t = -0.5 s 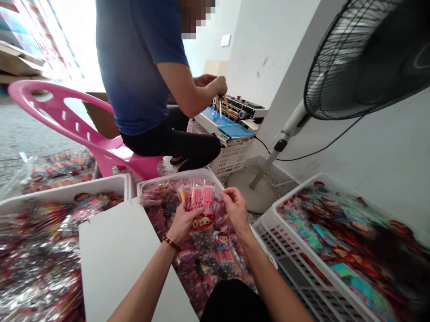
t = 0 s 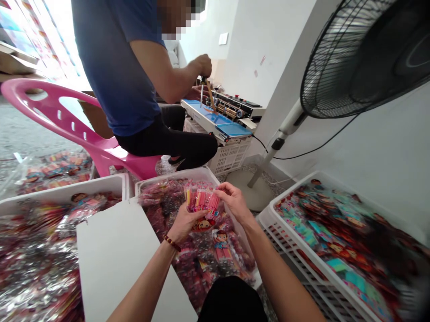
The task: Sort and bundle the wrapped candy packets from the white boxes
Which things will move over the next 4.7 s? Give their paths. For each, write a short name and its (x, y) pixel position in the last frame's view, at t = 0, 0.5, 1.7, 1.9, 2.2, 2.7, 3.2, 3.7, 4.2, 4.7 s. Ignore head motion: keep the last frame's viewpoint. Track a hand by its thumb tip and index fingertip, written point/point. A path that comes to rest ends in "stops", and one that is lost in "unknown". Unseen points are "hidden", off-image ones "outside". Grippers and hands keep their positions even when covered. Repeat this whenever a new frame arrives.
left hand: (210, 211)/(206, 204) (210, 212)/(206, 202) (212, 213)/(207, 204) (212, 214)/(207, 203) (214, 217)/(209, 206) (209, 209)/(204, 203) (205, 203)/(205, 200) (202, 201)/(201, 200) (205, 204)/(201, 203) (200, 201)/(199, 200)
right hand: (216, 192)/(218, 193) (217, 194)/(221, 198) (212, 191)/(213, 190) (212, 190)/(214, 191) (211, 190)/(214, 193) (216, 206)/(215, 196) (211, 201)/(213, 198) (212, 204)/(213, 199) (211, 205)/(214, 201) (216, 204)/(218, 199)

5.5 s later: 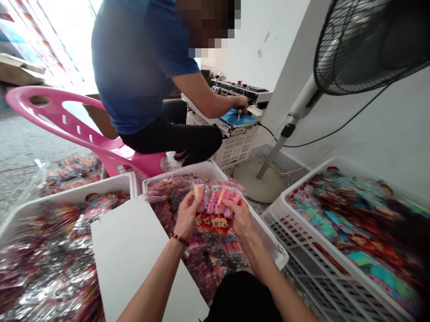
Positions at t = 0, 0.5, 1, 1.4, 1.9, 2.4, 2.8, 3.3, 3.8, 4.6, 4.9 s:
bunch of pink candy packets: (215, 207) (214, 209) (213, 212) (216, 212) (217, 211) (218, 212) (219, 212) (218, 216) stops
left hand: (202, 196)/(204, 194) (203, 198)/(202, 197) (204, 202)/(202, 201) (210, 202)/(211, 202) (206, 201)/(208, 201) (206, 199)/(211, 202) (208, 203)/(208, 205) (212, 203)/(215, 204) (209, 204)/(210, 205) (209, 204)/(210, 203) (208, 203)/(211, 201)
right hand: (223, 201)/(226, 196) (223, 202)/(225, 196) (222, 204)/(222, 198) (220, 205)/(221, 199) (228, 201)/(231, 197) (224, 202)/(225, 198) (227, 202)/(230, 198) (216, 207)/(220, 199) (218, 208)/(221, 200) (218, 206)/(219, 203) (218, 207)/(219, 205)

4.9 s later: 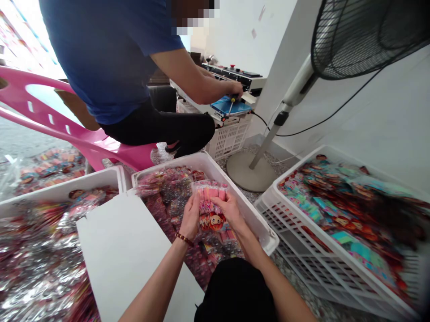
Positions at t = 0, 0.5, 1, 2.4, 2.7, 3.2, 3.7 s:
left hand: (201, 194)/(204, 192) (201, 194)/(203, 193) (202, 194)/(207, 193) (215, 203)/(215, 197) (218, 209)/(214, 197) (218, 211)/(211, 196) (219, 215)/(212, 198)
right hand: (211, 198)/(213, 196) (219, 195)/(222, 194) (211, 196)/(214, 196) (210, 197)/(213, 188) (218, 192)/(215, 192) (212, 193)/(212, 195) (214, 190)/(215, 194)

